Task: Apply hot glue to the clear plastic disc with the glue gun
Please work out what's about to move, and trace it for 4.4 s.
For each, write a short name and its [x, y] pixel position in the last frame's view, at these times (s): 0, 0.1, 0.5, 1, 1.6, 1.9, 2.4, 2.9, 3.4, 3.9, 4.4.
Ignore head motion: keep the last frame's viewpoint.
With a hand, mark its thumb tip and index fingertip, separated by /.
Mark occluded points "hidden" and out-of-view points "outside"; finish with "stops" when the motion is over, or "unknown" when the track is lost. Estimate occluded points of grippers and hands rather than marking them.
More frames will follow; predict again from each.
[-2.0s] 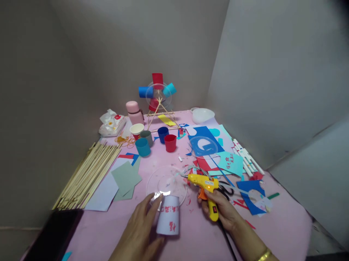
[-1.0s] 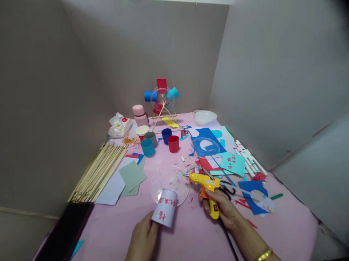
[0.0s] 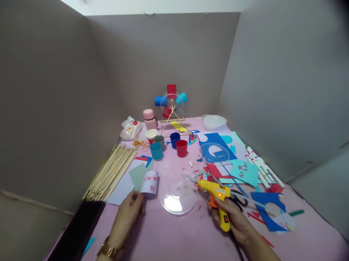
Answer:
yellow hot glue gun: [218, 193] [218, 193] [218, 192] [225, 193] [245, 239] outside outside outside outside outside outside
clear plastic disc: [178, 193] [178, 193] [179, 193] [182, 201] [186, 232] [195, 248] [198, 245] stops
left hand: [146, 190]/[144, 199] [145, 194]/[140, 202] [169, 218]/[175, 211] [184, 225]/[190, 227] outside outside outside/[200, 234] outside/[204, 240] outside/[204, 238] outside/[193, 231] outside/[185, 228]
right hand: [213, 197]/[211, 203] [213, 197]/[210, 202] [215, 198]/[212, 202] [220, 198]/[215, 199] [237, 255]/[233, 253] outside outside outside outside outside outside

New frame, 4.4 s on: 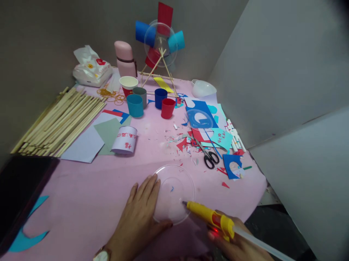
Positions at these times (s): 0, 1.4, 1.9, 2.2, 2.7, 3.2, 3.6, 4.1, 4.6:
yellow hot glue gun: [214, 219] [226, 185] [219, 191] [218, 192] [220, 189] [226, 189] [229, 188] [221, 198] [212, 210]
clear plastic disc: [172, 194] [182, 199] [175, 217] [175, 217] [176, 210] [183, 202] [168, 199] [168, 197] [172, 200]
left hand: [162, 218]/[161, 183] [155, 187]/[164, 193] [187, 212]/[185, 214] unknown
right hand: [207, 233]/[203, 231] [209, 193]/[212, 204] [203, 204]/[207, 213] [203, 207]/[202, 212] [206, 201]/[208, 210] [209, 198]/[212, 207] [214, 191]/[214, 189] [209, 206]/[205, 210] [204, 224]/[202, 222]

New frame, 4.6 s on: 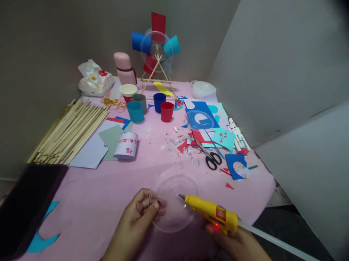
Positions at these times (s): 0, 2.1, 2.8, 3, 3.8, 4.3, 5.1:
yellow hot glue gun: [214, 212] [212, 209] [211, 208] [212, 211] [210, 212] [228, 195] [211, 203]
clear plastic disc: [174, 202] hidden [166, 192] [163, 194] [168, 195] [167, 190] [190, 211]
right hand: [206, 226]/[205, 224] [199, 221]/[197, 228] [200, 221]/[194, 229] [201, 223]/[195, 229] [198, 225]/[195, 228] [227, 198]/[216, 208] [214, 212]/[202, 224]

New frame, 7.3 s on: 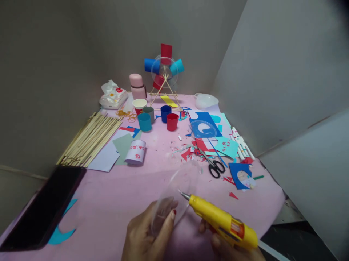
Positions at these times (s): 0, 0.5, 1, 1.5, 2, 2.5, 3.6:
yellow hot glue gun: hidden hidden [220, 217] [219, 210] [216, 224] [214, 222] [226, 206]
clear plastic disc: [175, 198] [176, 199] [176, 199] [180, 200] [168, 190] [172, 196] [165, 180]
left hand: [176, 213]/[173, 204] [174, 217]/[182, 210] [173, 217]/[184, 212] [170, 221]/[181, 210] [164, 202]/[163, 193] [169, 211]/[171, 199] [163, 180]/[154, 174]

